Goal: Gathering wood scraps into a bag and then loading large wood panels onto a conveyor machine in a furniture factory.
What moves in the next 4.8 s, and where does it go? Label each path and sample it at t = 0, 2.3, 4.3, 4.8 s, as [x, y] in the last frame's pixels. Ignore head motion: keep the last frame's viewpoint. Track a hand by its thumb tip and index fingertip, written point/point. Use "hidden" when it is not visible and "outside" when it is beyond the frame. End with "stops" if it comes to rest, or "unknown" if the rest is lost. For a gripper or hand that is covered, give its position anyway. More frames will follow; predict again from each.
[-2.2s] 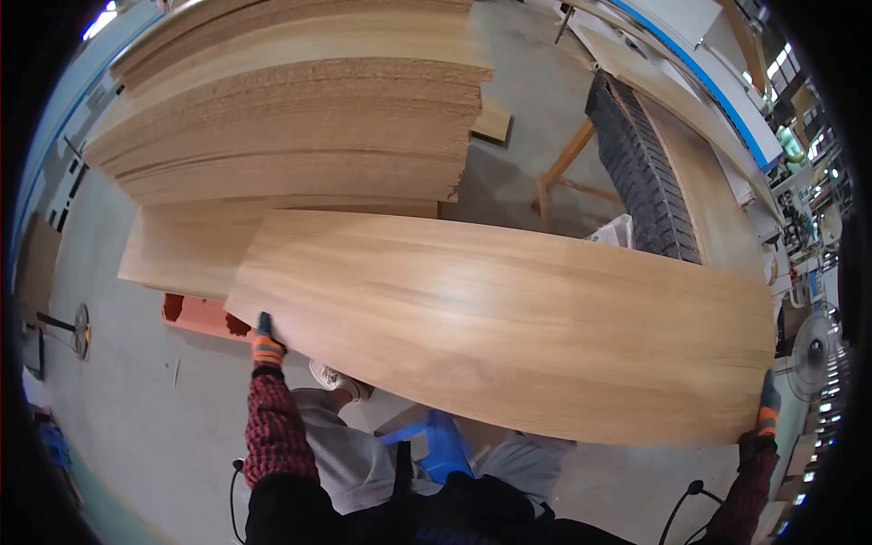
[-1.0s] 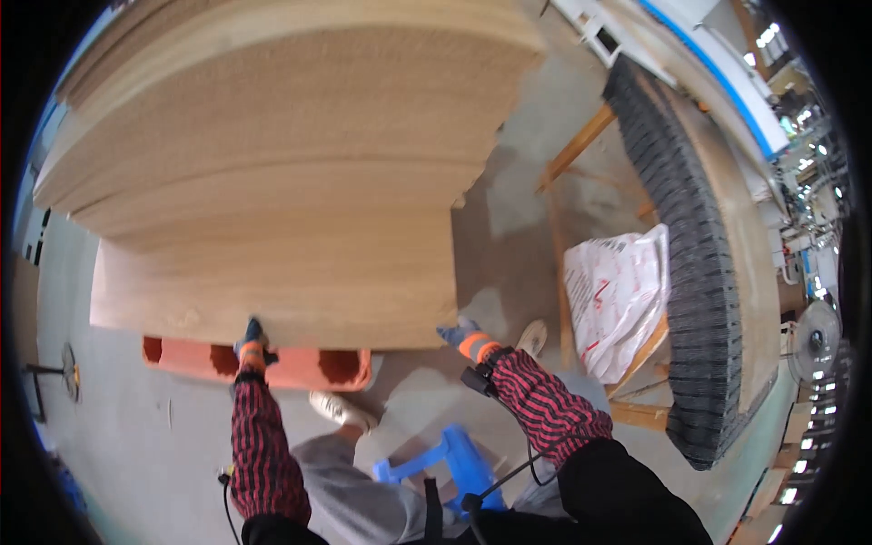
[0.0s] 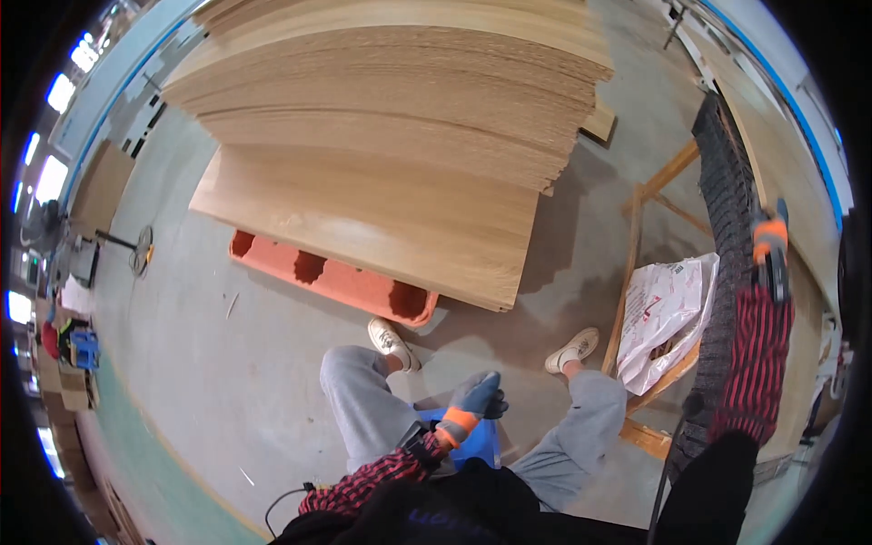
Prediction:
light wood-grain panel: [783, 170] [452, 244] [392, 206] [392, 206]
light wood-grain panel: hidden hidden [824, 247] [808, 282]
left hand: [479, 375]/[484, 384] [322, 237]/[333, 243] [510, 356]/[516, 358] [475, 373]/[479, 364]
right hand: [731, 395]/[713, 372] [741, 371]/[750, 364] [768, 248]/[753, 238] [754, 305]/[742, 290]

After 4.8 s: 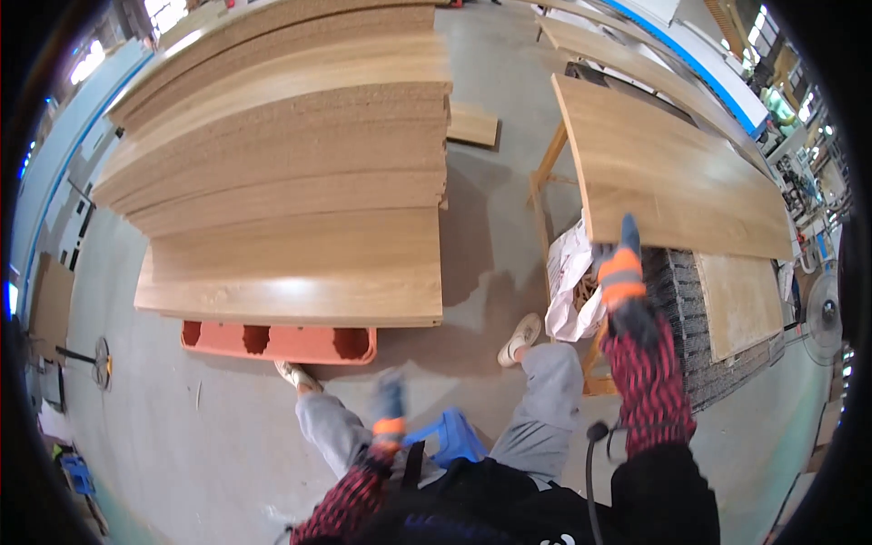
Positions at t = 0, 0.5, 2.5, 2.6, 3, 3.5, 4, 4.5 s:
light wood-grain panel: [674, 170] [565, 263] [303, 260] stops
light wood-grain panel: [654, 75] [654, 75] [654, 75] [625, 107] [618, 181] [553, 290] [468, 313] [325, 272]
left hand: [413, 385]/[413, 376] [482, 311]/[484, 297] [288, 311]/[300, 321] [294, 315]/[306, 324] [514, 360]/[507, 346] [367, 341]/[371, 328] [275, 343]/[290, 333] [257, 352]/[254, 356]
right hand: [634, 219]/[620, 215] [625, 345]/[612, 333] [664, 203]/[639, 173] [668, 194]/[641, 169] [608, 268]/[607, 264] [706, 320]/[708, 298] [768, 357]/[767, 356] [565, 326]/[564, 312]

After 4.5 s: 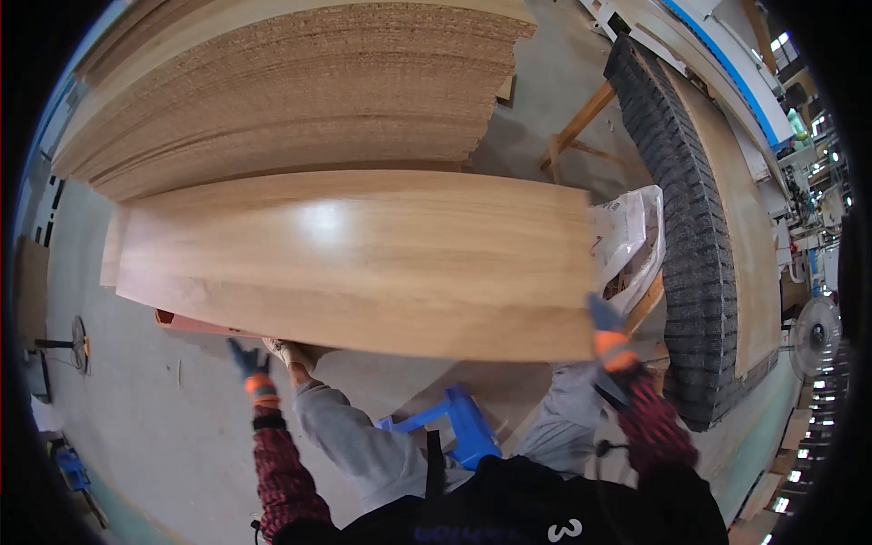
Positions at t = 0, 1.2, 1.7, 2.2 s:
light wood-grain panel: [347, 263] [303, 231] stops
light wood-grain panel: [708, 89] [739, 126] [679, 245] [610, 261]
left hand: [248, 336]/[244, 336] [367, 344]/[361, 356] [606, 361]/[601, 342] [460, 338]/[461, 321]
right hand: [600, 319]/[600, 303] [719, 140]/[683, 130] [624, 324]/[609, 308] [768, 345]/[769, 336]

